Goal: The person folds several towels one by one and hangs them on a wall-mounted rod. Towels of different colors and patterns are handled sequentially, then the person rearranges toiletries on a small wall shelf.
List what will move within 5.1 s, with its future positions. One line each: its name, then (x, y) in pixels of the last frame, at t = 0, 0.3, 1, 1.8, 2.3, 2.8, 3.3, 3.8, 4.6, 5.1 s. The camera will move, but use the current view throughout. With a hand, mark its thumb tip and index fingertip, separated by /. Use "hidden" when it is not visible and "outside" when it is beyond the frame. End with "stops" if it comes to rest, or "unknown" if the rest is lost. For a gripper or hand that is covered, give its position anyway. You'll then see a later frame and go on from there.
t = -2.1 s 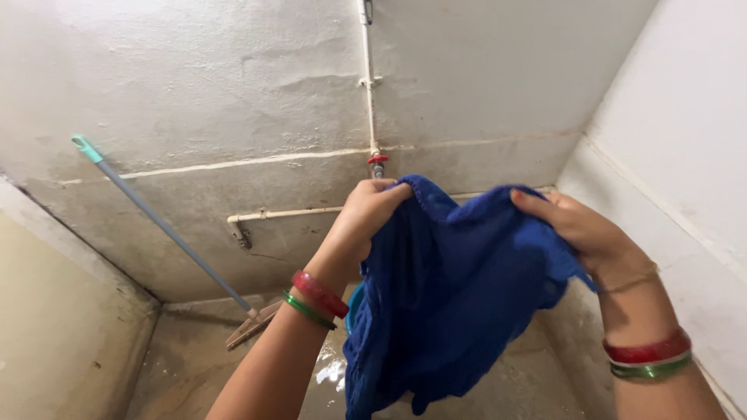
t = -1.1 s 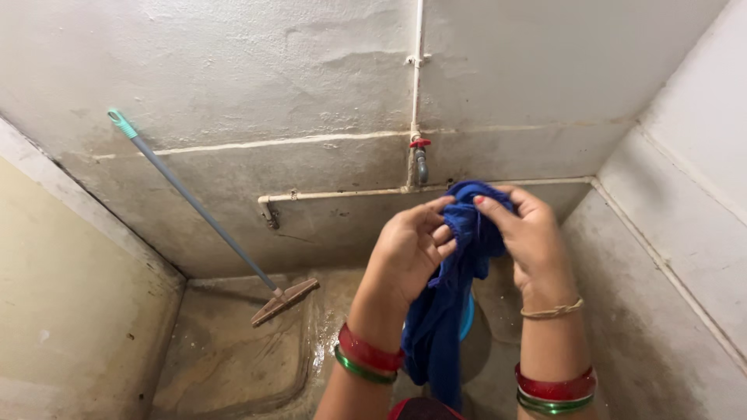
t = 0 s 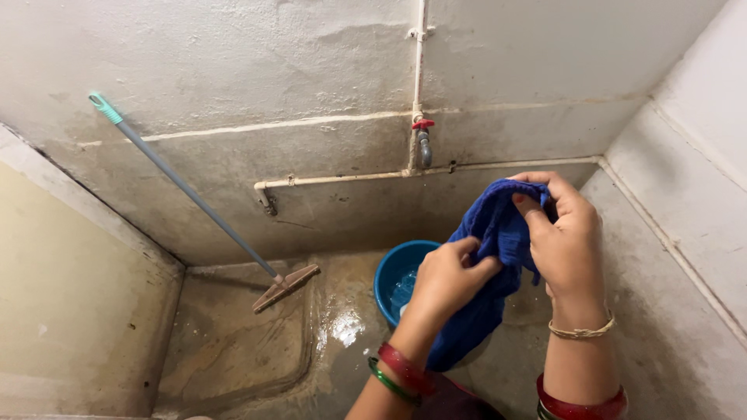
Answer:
blue cloth garment: (488, 268) (492, 250) (514, 273) (548, 299) (458, 286) (445, 299) (488, 276) (512, 265) (516, 248) (484, 246)
left hand: (501, 265)/(482, 261) (517, 282)/(477, 233) (419, 237)/(410, 226) (376, 220)/(379, 222) (422, 239)/(411, 244) (462, 260)/(459, 230) (488, 306)/(468, 259) (424, 195)/(411, 179) (475, 242)/(476, 222) (448, 228)/(450, 216)
right hand: (518, 197)/(514, 183) (542, 188)/(541, 173) (660, 230)/(676, 223) (683, 237)/(687, 229) (528, 228)/(527, 213) (461, 253)/(456, 227) (530, 235)/(519, 221) (596, 207)/(600, 203) (631, 155)/(637, 144) (599, 156)/(607, 127)

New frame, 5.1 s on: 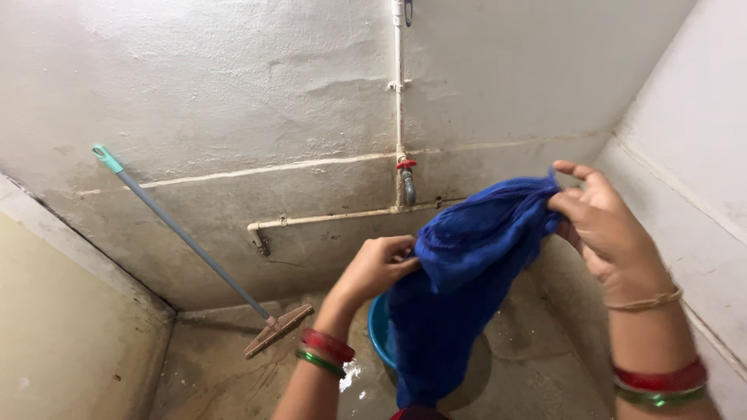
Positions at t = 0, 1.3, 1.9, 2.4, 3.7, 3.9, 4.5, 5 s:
blue cloth garment: (458, 278) (441, 265) (424, 263) (406, 290) (449, 279) (445, 258) (412, 260) (440, 267)
left hand: (425, 262)/(427, 251) (353, 202)/(391, 197) (383, 230)/(406, 223) (374, 250)/(398, 243) (431, 174)/(454, 190) (387, 186)/(418, 175) (370, 183)/(412, 181) (406, 146)/(433, 162)
right hand: (549, 193)/(554, 167) (483, 225)/(479, 232) (490, 223)/(482, 220) (429, 233)/(436, 239) (434, 235)/(441, 154) (447, 218)/(460, 139) (473, 187)/(468, 203) (424, 216)/(426, 158)

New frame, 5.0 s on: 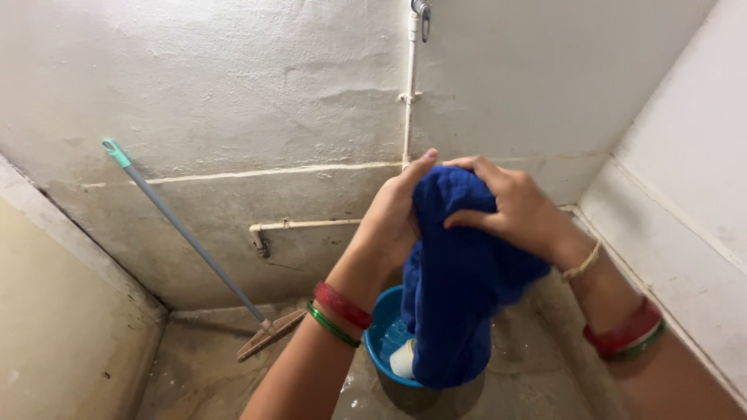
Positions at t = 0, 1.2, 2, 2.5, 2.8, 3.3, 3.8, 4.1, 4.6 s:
blue cloth garment: (458, 271) (505, 268) (542, 238) (589, 243) (632, 265) outside outside outside hidden
left hand: (429, 154)/(454, 171) (460, 170)/(491, 172) (531, 122)/(567, 132) (568, 143)/(603, 151) (602, 160)/(639, 172) (701, 203)/(707, 199) outside/(746, 247) outside unknown
right hand: (446, 221)/(448, 166) (582, 146)/(581, 165) (540, 278)/(528, 257) (639, 256)/(622, 254) (689, 280)/(662, 277) outside outside outside unknown

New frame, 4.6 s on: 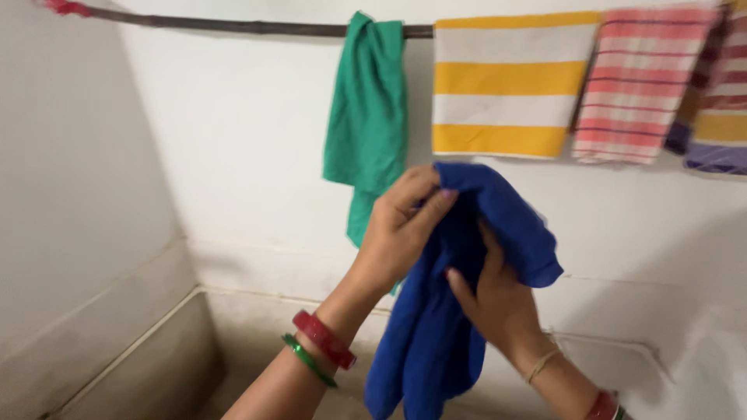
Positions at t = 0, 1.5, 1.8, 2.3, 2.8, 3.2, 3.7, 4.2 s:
blue cloth garment: (453, 274) outside outside outside outside outside outside hidden
left hand: (453, 194)/(460, 181) outside outside outside (736, 76)/outside (656, 83)/(661, 40) (605, 107)/(592, 71) (396, 168)/(395, 132)
right hand: (447, 271)/(485, 223) outside outside outside outside (725, 100)/outside (692, 93)/(683, 50) (456, 159)/(433, 126)

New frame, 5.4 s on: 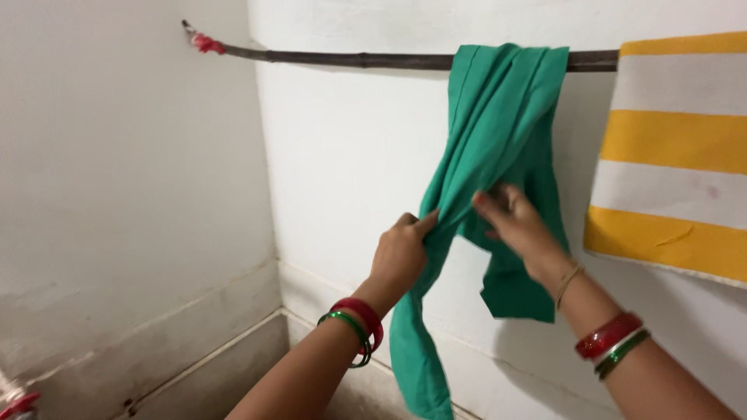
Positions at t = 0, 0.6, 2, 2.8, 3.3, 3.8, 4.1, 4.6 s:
green shirt: (484, 187) (451, 197) outside outside outside outside outside outside
left hand: (415, 237)/(438, 209) (333, 371)/(359, 352) outside/(232, 413) outside outside outside outside outside
right hand: (472, 202)/(486, 189) (450, 162)/(457, 154) outside/(282, 411) outside outside outside outside outside

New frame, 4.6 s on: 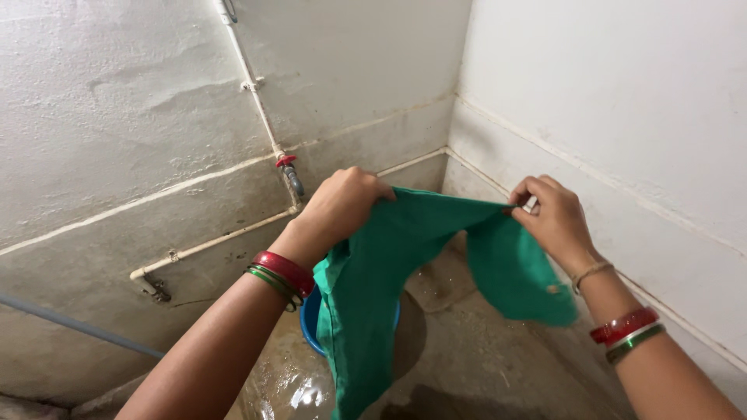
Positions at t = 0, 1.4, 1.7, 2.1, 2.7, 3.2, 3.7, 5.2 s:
green shirt: (397, 257) (388, 291) (396, 291) (390, 277) (399, 263) (418, 256) (422, 252) (439, 205)
left hand: (370, 196)/(390, 198) (372, 175)/(395, 174) (408, 188)/(430, 193) (361, 188)/(372, 180) (363, 182)/(381, 163) (410, 152)/(412, 145) (426, 138)/(416, 137) (397, 218)/(402, 174)
right hand: (508, 215)/(508, 208) (427, 243)/(431, 230) (421, 230)/(440, 211) (463, 217)/(456, 208) (499, 223)/(483, 204) (400, 248)/(426, 212) (449, 190)/(450, 181) (513, 82)/(490, 66)

